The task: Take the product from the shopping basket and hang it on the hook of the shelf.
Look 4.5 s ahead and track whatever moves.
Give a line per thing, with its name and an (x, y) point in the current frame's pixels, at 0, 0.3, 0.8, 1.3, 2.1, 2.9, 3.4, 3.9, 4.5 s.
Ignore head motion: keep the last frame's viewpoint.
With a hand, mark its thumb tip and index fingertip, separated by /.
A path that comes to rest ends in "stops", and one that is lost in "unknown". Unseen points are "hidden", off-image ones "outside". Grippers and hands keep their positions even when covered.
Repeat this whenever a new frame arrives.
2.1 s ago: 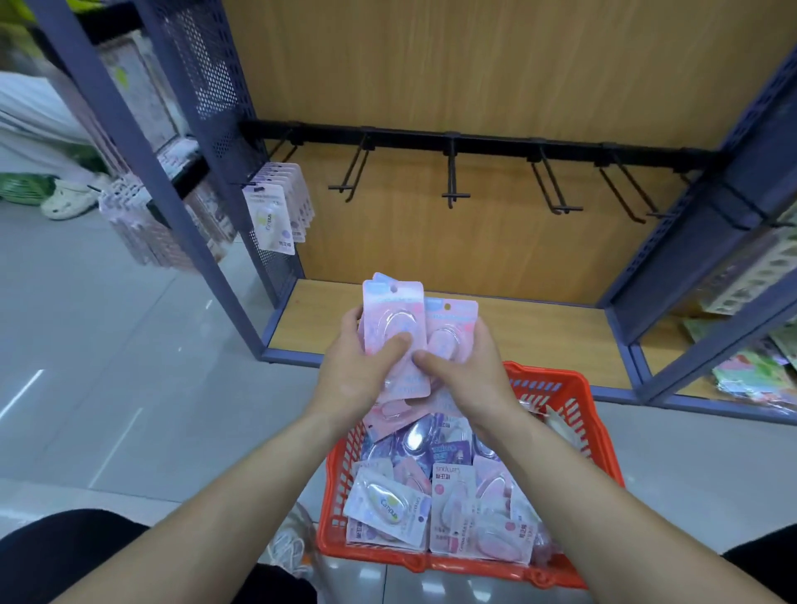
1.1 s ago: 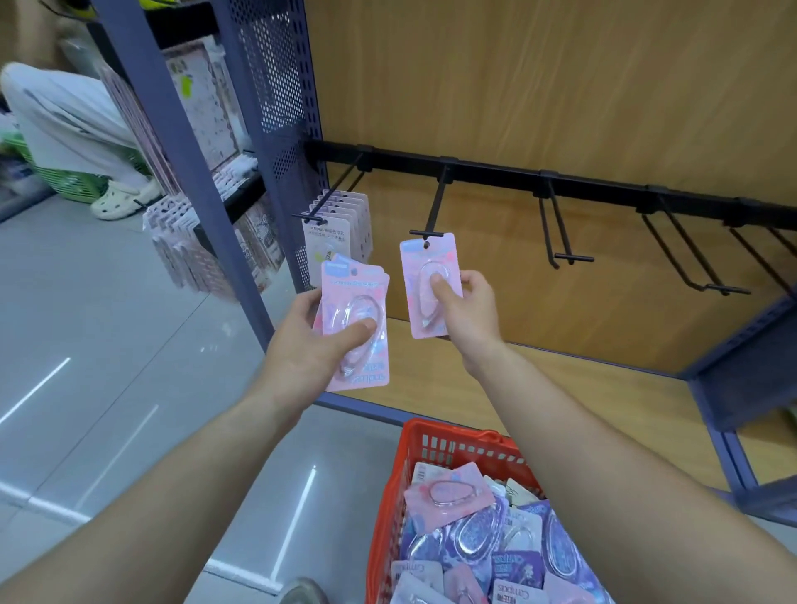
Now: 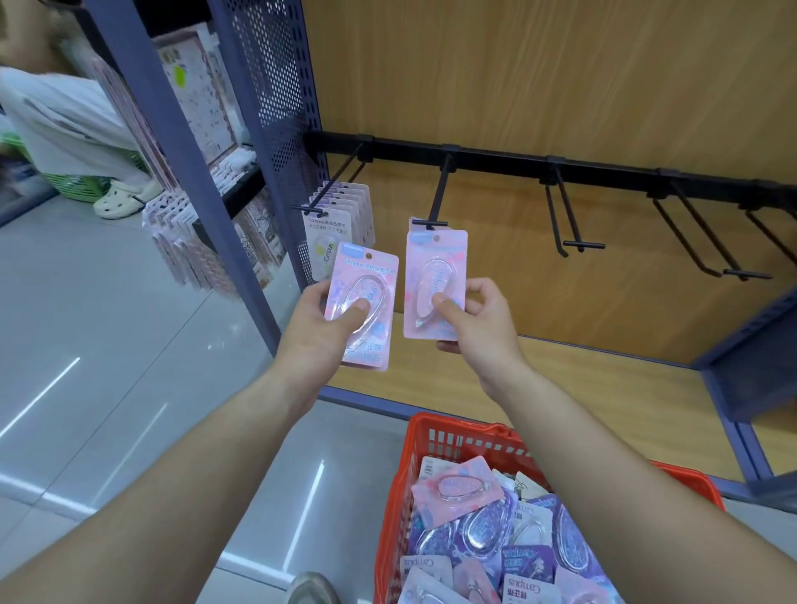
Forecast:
pink correction tape pack: (435, 284) (429, 281) (432, 246) hidden hidden hidden hidden hidden hidden
pink correction tape pack: (362, 304) (363, 306) (381, 304) (425, 286) (434, 265) hidden hidden hidden hidden
pink correction tape pack: hidden hidden (348, 285) (356, 305) (382, 306) (415, 269) (421, 257) stops
pink correction tape pack: (457, 491) (457, 491) (457, 491) (457, 491) (457, 491) (457, 491) (457, 491) (470, 483) (501, 503)
pink correction tape pack: (580, 589) (580, 589) (580, 589) (580, 589) (580, 589) (580, 589) (580, 589) (580, 589) outside
left hand: (362, 296)/(351, 280) (364, 298)/(346, 280) (379, 305)/(357, 281) (359, 302)/(348, 280) (379, 309)/(377, 286) (410, 264)/(409, 241) (442, 428)/(428, 388) (469, 508)/(448, 466) (515, 533)/(487, 487)
right hand: (438, 294)/(451, 295) (434, 291)/(445, 293) (427, 293)/(433, 299) (434, 285)/(448, 278) (444, 263)/(455, 265) (485, 334)/(497, 329) (566, 461)/(575, 454) (542, 566)/(552, 543) outside

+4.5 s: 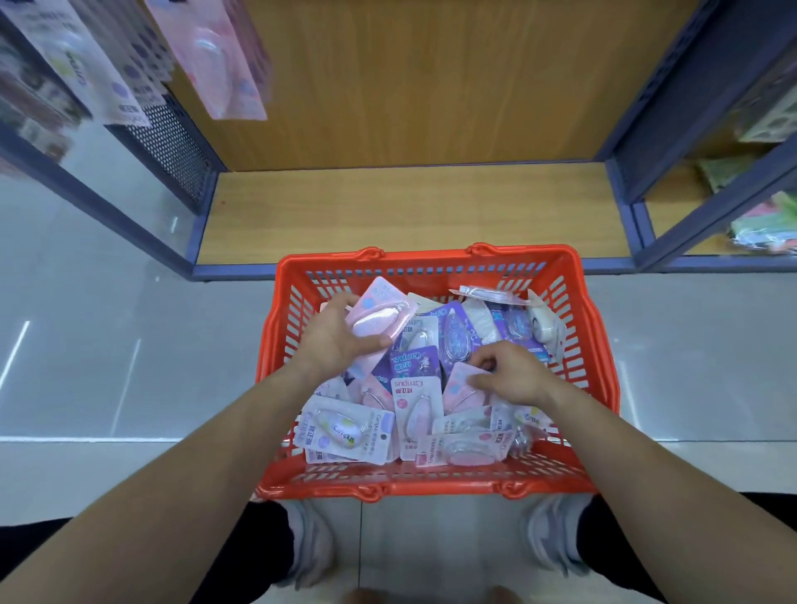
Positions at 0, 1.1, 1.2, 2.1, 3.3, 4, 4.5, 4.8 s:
pink correction tape pack: (377, 320) (388, 313) (382, 314) (265, 368) (236, 264) (121, 207) (102, 202) (101, 197)
pink correction tape pack: (466, 387) (421, 328) (425, 324) (284, 341) (259, 240) (118, 167) (103, 168) (107, 160)
pink correction tape pack: (372, 394) (372, 394) (372, 394) (364, 389) (394, 228) (199, 97) (154, 51) (135, 20)
left hand: (390, 340)/(364, 310) (415, 319)/(391, 304) (407, 314)/(385, 303) (278, 343)/(273, 332) (242, 225)/(240, 238) (113, 172)/(108, 172) (84, 164)/(84, 160) (88, 157)/(88, 154)
right hand: (469, 380)/(471, 378) (427, 327)/(427, 302) (434, 324)/(427, 294) (363, 396)/(364, 362) (410, 261)/(435, 228) (250, 139)/(246, 115) (209, 81)/(216, 77) (223, 94)/(262, 84)

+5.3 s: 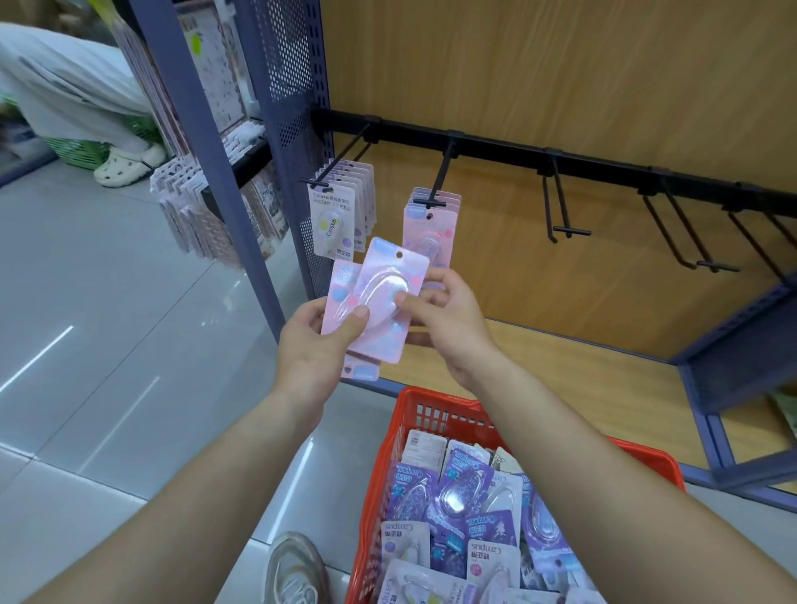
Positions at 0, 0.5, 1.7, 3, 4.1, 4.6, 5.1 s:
pink correction tape pack: (349, 324) (352, 315) (433, 281) (424, 242) (417, 240) stops
pink correction tape pack: (385, 299) (425, 258) (443, 213) hidden hidden hidden hidden
purple correction tape pack: (458, 491) (458, 491) (458, 491) (458, 491) (467, 484) (451, 473) (469, 518)
purple correction tape pack: (544, 523) (544, 523) (544, 523) (544, 523) (557, 506) (537, 511) (519, 515)
purple correction tape pack: (491, 528) (491, 528) (491, 528) (491, 528) (491, 528) (491, 528) (514, 530)
left hand: (361, 306)/(351, 300) (352, 315)/(342, 302) (434, 276)/(412, 257) (420, 258)/(391, 229) (470, 489)/(450, 453) (454, 471)/(450, 453) (472, 513)/(464, 494)
right hand: (398, 298)/(410, 281) (435, 257)/(444, 236) (444, 314)/(471, 314) (480, 345)/(491, 337) (547, 514)/(560, 508) (531, 519)/(535, 498) (512, 527)/(512, 511)

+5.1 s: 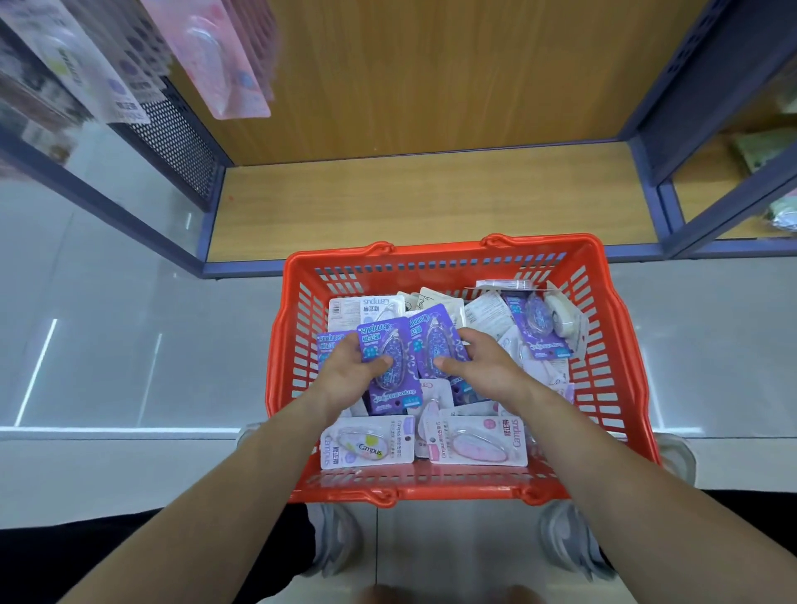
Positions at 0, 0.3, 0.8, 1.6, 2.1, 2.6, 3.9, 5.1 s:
purple correction tape pack: (390, 364) (391, 318) (407, 261) (445, 282) (409, 251) (416, 249) (398, 233) (216, 110)
purple correction tape pack: (436, 345) (459, 295) (482, 251) (417, 335) (474, 252) (486, 249) (378, 274) (179, 120)
purple correction tape pack: (436, 360) (447, 357) (466, 359) (459, 411) (502, 346) (505, 350) (492, 302) (414, 67)
left hand: (392, 358)/(385, 344) (387, 311)/(389, 301) (408, 240)/(425, 244) (446, 267)/(433, 241) (402, 227)/(397, 228) (412, 229)/(391, 228) (394, 254)/(383, 210) (236, 121)/(222, 96)
right hand: (432, 358)/(434, 344) (450, 294)/(459, 280) (467, 261)/(462, 234) (437, 346)/(440, 268) (482, 321)/(467, 256) (463, 309)/(465, 259) (493, 299)/(497, 256) (416, 58)/(431, 49)

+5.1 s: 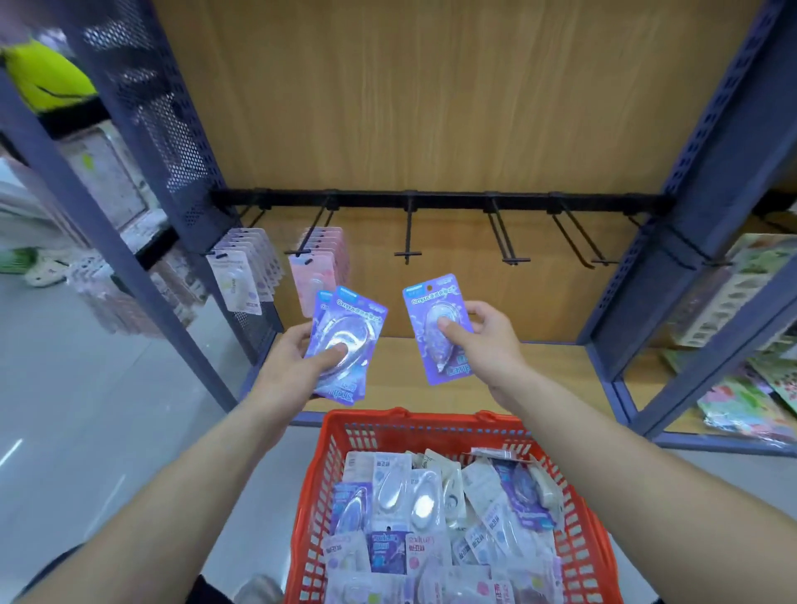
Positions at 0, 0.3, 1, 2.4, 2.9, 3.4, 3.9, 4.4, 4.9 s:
purple correction tape pack: (346, 342) (345, 335) (352, 327) (449, 336) (447, 340) (439, 330) (412, 299) (407, 283) (407, 283)
purple correction tape pack: (324, 342) (318, 314) (323, 309) (390, 300) (396, 291) (395, 287) (386, 277) hidden hidden
purple correction tape pack: (440, 329) (412, 296) (408, 295) (418, 258) (418, 258) (418, 258) hidden hidden hidden
left hand: (350, 344)/(341, 329) (340, 337)/(328, 318) (345, 326)/(333, 308) (385, 303)/(380, 288) (390, 296)/(387, 273) (389, 291)/(382, 269) (364, 312)/(361, 295) (385, 350)/(385, 331) (401, 497)/(399, 464)
right hand: (440, 320)/(447, 315) (416, 286)/(422, 284) (416, 288)/(420, 286) (451, 327)/(453, 317) (448, 333)/(450, 326) (442, 324)/(450, 317) (414, 294)/(421, 283) (429, 324)/(444, 309) (506, 489)/(509, 485)

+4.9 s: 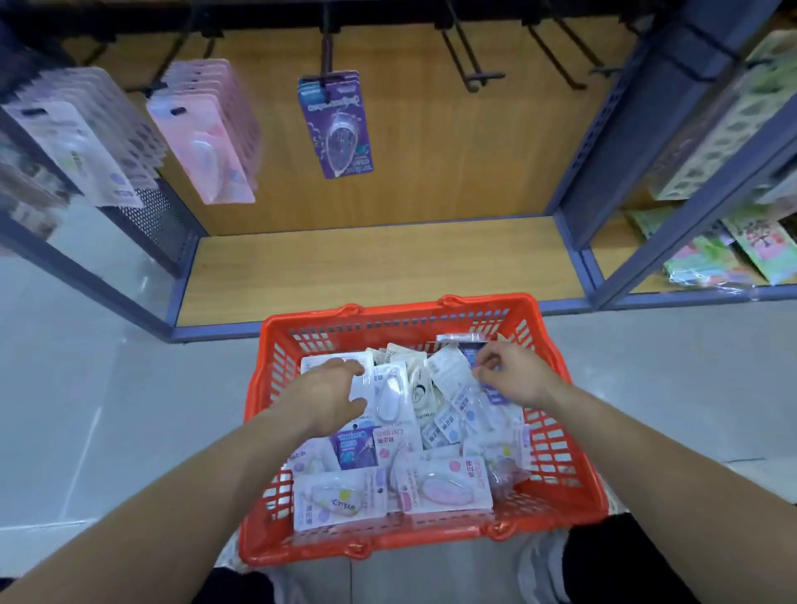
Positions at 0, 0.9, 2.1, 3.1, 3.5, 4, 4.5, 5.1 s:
white and blue correction tape pack: (357, 380) (349, 382) (356, 373) (387, 398) (389, 390) hidden hidden hidden
white and blue correction tape pack: (391, 395) (391, 397) (383, 364) (386, 368) (384, 368) (387, 388) (362, 336) (308, 217)
white correction tape pack with green label: (461, 339) (461, 339) (461, 339) (457, 342) (462, 360) (444, 385) (430, 332) (464, 198)
left hand: (362, 399)/(358, 365) (347, 383)/(335, 366) (378, 364)/(354, 348) (387, 378)/(375, 372) (385, 373)/(373, 371) (393, 391)/(380, 380) (365, 352)/(352, 326) (317, 235)/(298, 206)
right hand: (475, 374)/(478, 370) (386, 408)/(402, 378) (391, 378)/(400, 360) (473, 343)/(471, 338) (471, 365)/(487, 356) (437, 376)/(442, 377) (431, 343)/(431, 326) (467, 195)/(460, 192)

